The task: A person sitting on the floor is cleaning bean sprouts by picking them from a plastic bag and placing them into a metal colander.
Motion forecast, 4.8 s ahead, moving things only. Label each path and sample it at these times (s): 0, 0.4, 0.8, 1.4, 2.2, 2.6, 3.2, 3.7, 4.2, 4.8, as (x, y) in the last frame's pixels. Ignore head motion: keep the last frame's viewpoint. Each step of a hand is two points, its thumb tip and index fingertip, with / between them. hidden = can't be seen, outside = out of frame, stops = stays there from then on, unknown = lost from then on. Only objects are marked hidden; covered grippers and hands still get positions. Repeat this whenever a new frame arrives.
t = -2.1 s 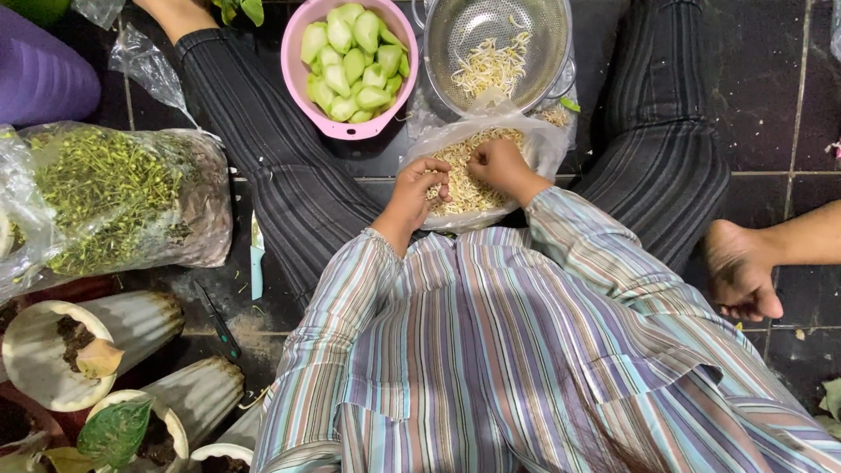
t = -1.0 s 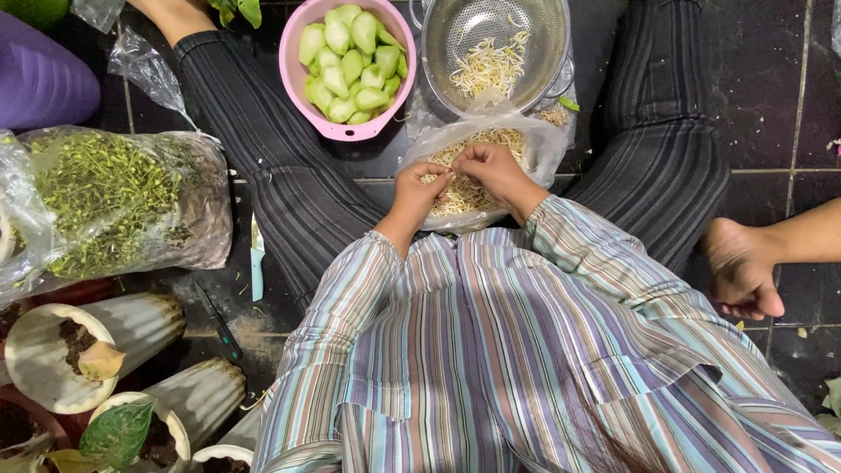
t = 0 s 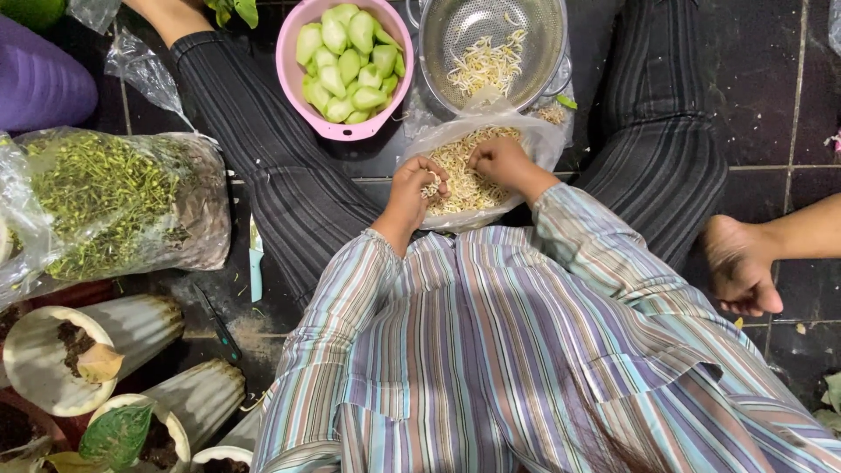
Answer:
left hand: (433, 173)/(435, 169) (439, 173)/(440, 168) (452, 181)/(452, 167) (442, 172)/(441, 166) (449, 176)/(446, 168) (440, 172)/(439, 167) (446, 175)/(447, 172) (447, 175)/(447, 176) (450, 177)/(451, 169) (455, 180)/(451, 171)
right hand: (477, 167)/(472, 167) (469, 176)/(472, 172) (461, 171)/(465, 177) (473, 168)/(474, 167) (451, 172)/(454, 172) (487, 132)/(486, 138) (475, 169)/(479, 170) (468, 179)/(476, 174) (472, 162)/(470, 166) (455, 173)/(455, 168)

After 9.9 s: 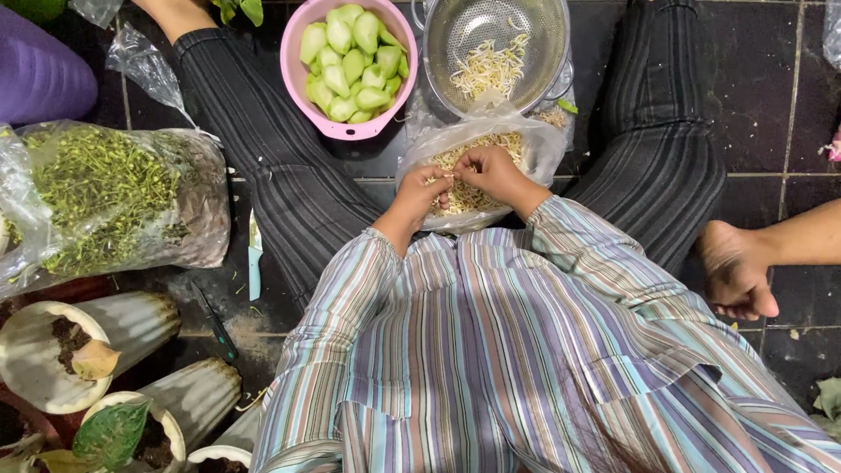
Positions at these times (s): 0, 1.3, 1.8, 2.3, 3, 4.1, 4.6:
right hand: (457, 176)/(457, 173) (471, 171)/(475, 171) (459, 176)/(457, 169) (450, 189)/(452, 177) (457, 173)/(455, 171) stops

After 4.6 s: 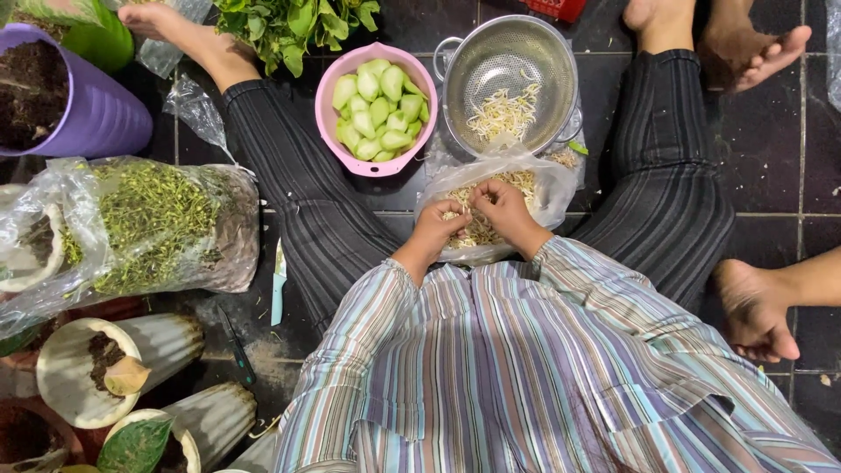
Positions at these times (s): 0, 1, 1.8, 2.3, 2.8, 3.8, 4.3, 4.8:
handful of bean sprouts: (449, 215) (460, 152) (523, 102) hidden hidden hidden hidden hidden
left hand: (472, 216)/(466, 213) (462, 127)/(464, 127) (483, 47)/(507, 55) (491, 36)/(523, 44) (545, 116)/(581, 139) (446, 205)/(440, 190) (457, 206)/(456, 197) (455, 205)/(457, 182)
right hand: (474, 201)/(472, 199) (586, 142)/(578, 141) (596, 142)/(592, 145) (594, 139)/(592, 141) (597, 147)/(614, 126) (479, 195)/(487, 192) (484, 200)/(486, 194) (473, 212)/(474, 206)

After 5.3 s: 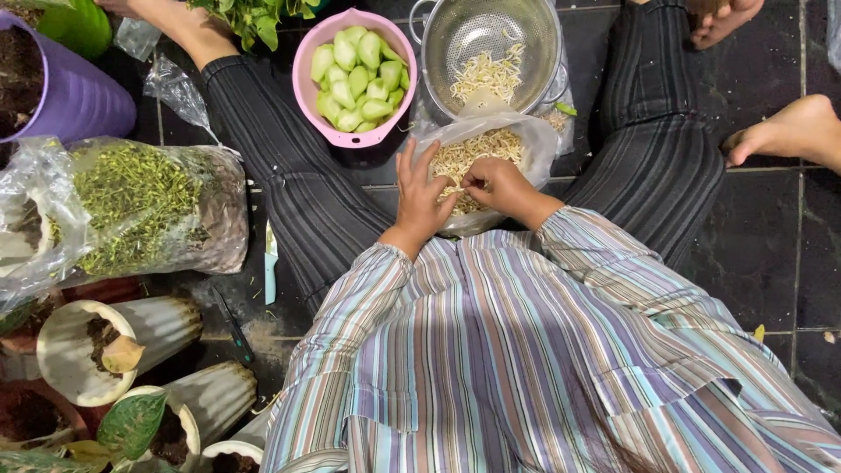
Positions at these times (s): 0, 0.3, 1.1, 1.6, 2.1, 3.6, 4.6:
single bean sprout: (461, 192) (458, 189) (457, 187) (455, 187) (434, 197) hidden hidden
left hand: (459, 190)/(452, 184) (458, 189)/(453, 187) (452, 186)/(451, 189) (452, 184)/(449, 187) (435, 189)/(436, 181) (454, 185)/(452, 184) (457, 199)/(459, 194)
right hand: (467, 191)/(469, 186) (467, 192)/(467, 187) (463, 185)/(462, 183) (461, 183)/(464, 183) (486, 173)/(479, 175) (465, 182)/(466, 179) (464, 192)/(465, 192)

